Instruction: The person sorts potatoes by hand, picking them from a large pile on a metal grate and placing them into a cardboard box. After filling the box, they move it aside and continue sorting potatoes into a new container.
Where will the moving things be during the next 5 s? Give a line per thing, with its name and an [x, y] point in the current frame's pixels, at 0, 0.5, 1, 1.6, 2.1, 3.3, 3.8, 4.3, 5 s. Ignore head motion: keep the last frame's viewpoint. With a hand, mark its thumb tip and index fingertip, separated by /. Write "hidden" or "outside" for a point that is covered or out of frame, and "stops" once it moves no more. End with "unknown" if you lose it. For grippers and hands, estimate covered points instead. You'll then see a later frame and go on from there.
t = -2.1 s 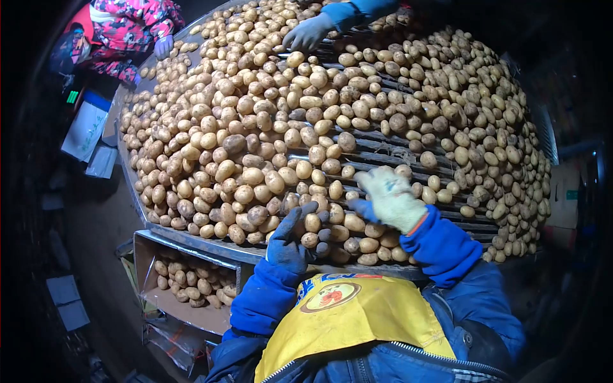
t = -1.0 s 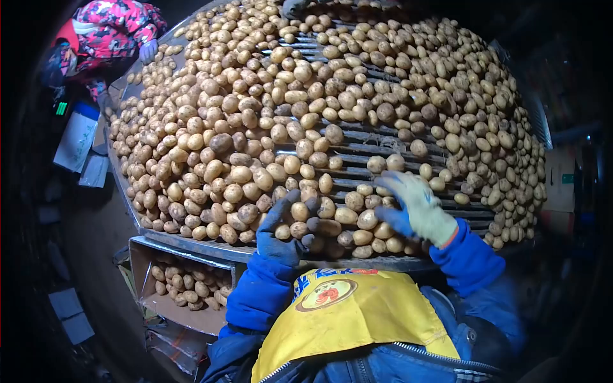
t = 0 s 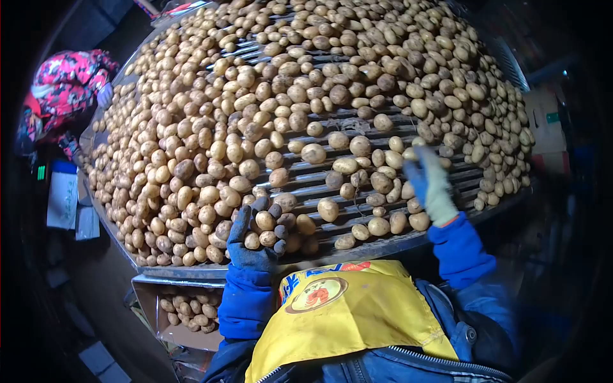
handful of small potatoes: [262, 231] [264, 234] [302, 231] [307, 228] [293, 219] [281, 222] [280, 223] [279, 222] [273, 224]
handful of large potatoes: hidden hidden hidden hidden hidden hidden hidden [429, 134] [353, 163]
left hand: [240, 209]/[262, 199] [244, 207]/[269, 203] [286, 205]/[313, 201] [304, 218]/[321, 198] [274, 203]/[298, 190] [254, 204]/[288, 192] [261, 204]/[288, 193] [257, 204]/[284, 192] [254, 206]/[279, 193]
right hand: [397, 166]/[405, 148] [355, 220]/[359, 205] [357, 215]/[369, 206] [399, 137]/[405, 125] [307, 84]/[314, 60] [312, 163]/[313, 129] [380, 124]/[374, 104] [438, 110]/[425, 104] [353, 175]/[348, 151]

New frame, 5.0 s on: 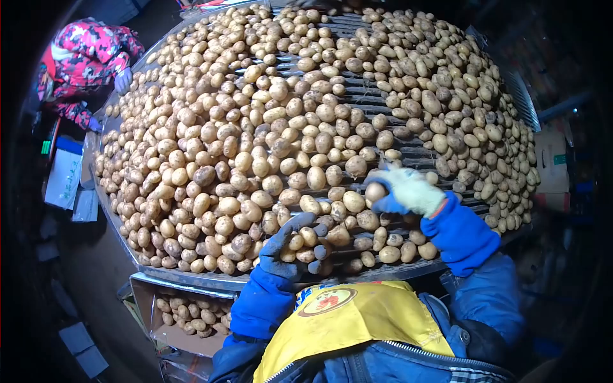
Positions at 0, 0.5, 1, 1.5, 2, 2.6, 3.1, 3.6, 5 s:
handful of small potatoes: [299, 246] [288, 251] [188, 352] [137, 342] hidden hidden hidden hidden hidden
handful of large potatoes: [376, 192] [372, 196] [234, 281] [193, 314] [185, 331] hidden hidden hidden hidden
left hand: [281, 226]/[307, 216] [256, 234]/[285, 218] [173, 355]/[169, 343] [141, 354]/[143, 344] [202, 346]/[197, 326] [235, 370]/[235, 365] [195, 328]/[184, 321] [201, 333]/[193, 326] [196, 329]/[189, 326]
right hand: [376, 205]/[373, 180] [384, 187]/[356, 175] [232, 266]/[217, 267] [182, 303]/[182, 303] [175, 331]/[180, 321] [201, 315]/[191, 306] [227, 315]/[208, 311] stops

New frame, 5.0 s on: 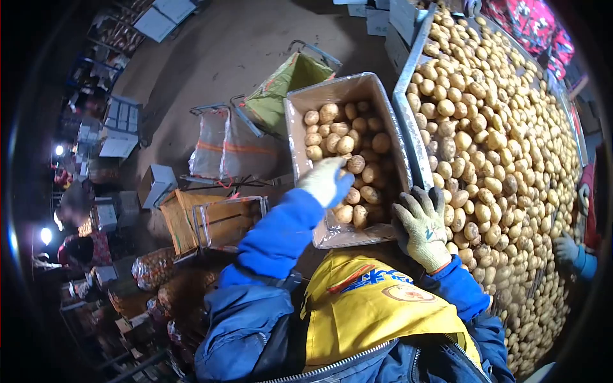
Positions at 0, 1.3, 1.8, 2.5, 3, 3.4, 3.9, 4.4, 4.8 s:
left hand: [344, 177]/[335, 162] [271, 183]/[256, 173] [470, 208]/[478, 184] [481, 270]/[501, 271] [501, 259]/[522, 241] [504, 291]/[522, 281] [491, 309]/[510, 306] [504, 276]/[518, 271] [511, 289]/[523, 284]
right hand: [399, 225]/[400, 208] [404, 230]/[402, 211] [491, 301]/[508, 294] [492, 282]/[513, 274] [513, 354]/[516, 356] [507, 358]/[512, 359] [496, 336]/[504, 331] [517, 308]/[529, 313] [530, 302]/[541, 294]

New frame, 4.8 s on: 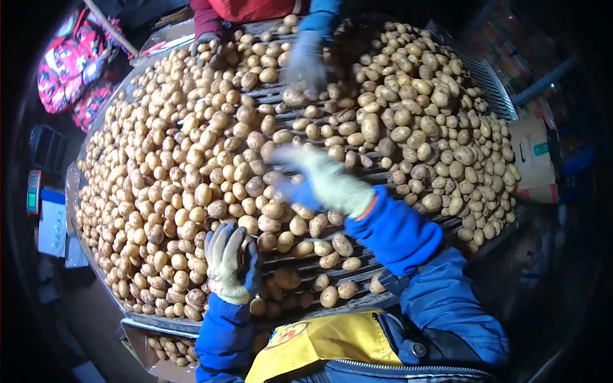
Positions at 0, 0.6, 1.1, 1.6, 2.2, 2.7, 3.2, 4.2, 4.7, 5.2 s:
large oval potato: [287, 279] [287, 279] [267, 263] [265, 268] [266, 279] [270, 279] [261, 286] outside outside outside
left hand: [249, 248]/[241, 230] [260, 257]/[255, 241] [232, 247]/[251, 239] [237, 256]/[249, 246] [227, 254]/[251, 255] [234, 255]/[255, 252] [222, 266]/[242, 264] outside outside outside
right hand: [285, 186]/[279, 156] [335, 186]/[332, 158] [287, 167]/[282, 154] [347, 172]/[348, 168] [298, 156]/[301, 147] [303, 154]/[300, 137] [293, 154]/[293, 137] outside unknown

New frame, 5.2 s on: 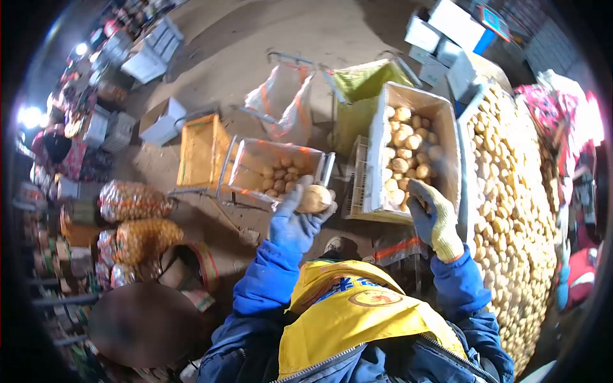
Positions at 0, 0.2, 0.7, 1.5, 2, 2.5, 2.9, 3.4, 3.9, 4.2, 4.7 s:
large oval potato: [313, 198] [277, 180] hidden hidden hidden hidden hidden hidden hidden hidden hidden
pair of round pale potatoes: hidden hidden hidden hidden hidden hidden [506, 290] [505, 286] [504, 274] stops
handful of brown potatoes: hidden hidden hidden hidden hidden hidden [458, 348] [474, 343] [489, 337] [491, 334] [501, 327]
left hand: [290, 188]/[306, 181] [266, 173]/[273, 172] [463, 215]/[464, 204] [506, 291]/[504, 285] [486, 311]/[492, 311] [476, 310]/[480, 310] [516, 283]/[510, 294] [518, 272]/[510, 288] [516, 260]/[510, 276] stops
right hand: [412, 200]/[413, 184] [456, 232]/[466, 218] [481, 313]/[491, 308] [506, 305]/[514, 308] [461, 369]/[464, 376] [466, 352]/[473, 355] [455, 351]/[459, 353] [465, 326]/[482, 318] [492, 338]/[491, 330] [491, 338]/[496, 331] [502, 326]/[505, 320]

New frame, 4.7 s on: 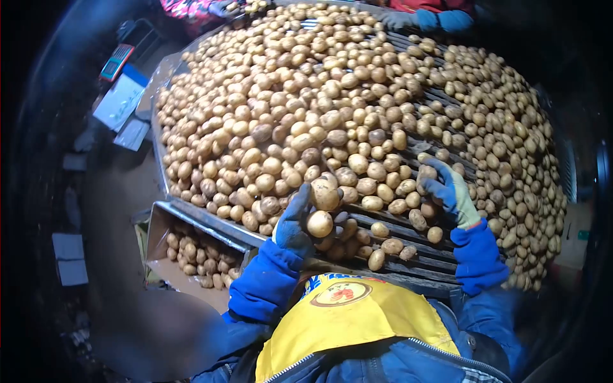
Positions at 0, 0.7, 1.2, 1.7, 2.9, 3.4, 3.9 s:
pair of round pale potatoes: [322, 208] [206, 261] [183, 330] hidden hidden hidden hidden
handful of brown potatoes: [426, 178] [231, 245] hidden hidden hidden hidden hidden
left hand: [303, 185]/[329, 184] [189, 255]/[198, 246] [183, 326]/[175, 328] [174, 314]/[168, 316] [214, 265]/[206, 254] [234, 234]/[223, 220] [309, 223]/[301, 195]
right hand: [423, 181]/[421, 163] [229, 242]/[221, 226] [229, 258]/[206, 246] [233, 253]/[213, 246] [231, 250]/[215, 242] [269, 245]/[253, 224] [489, 211]/[495, 213]

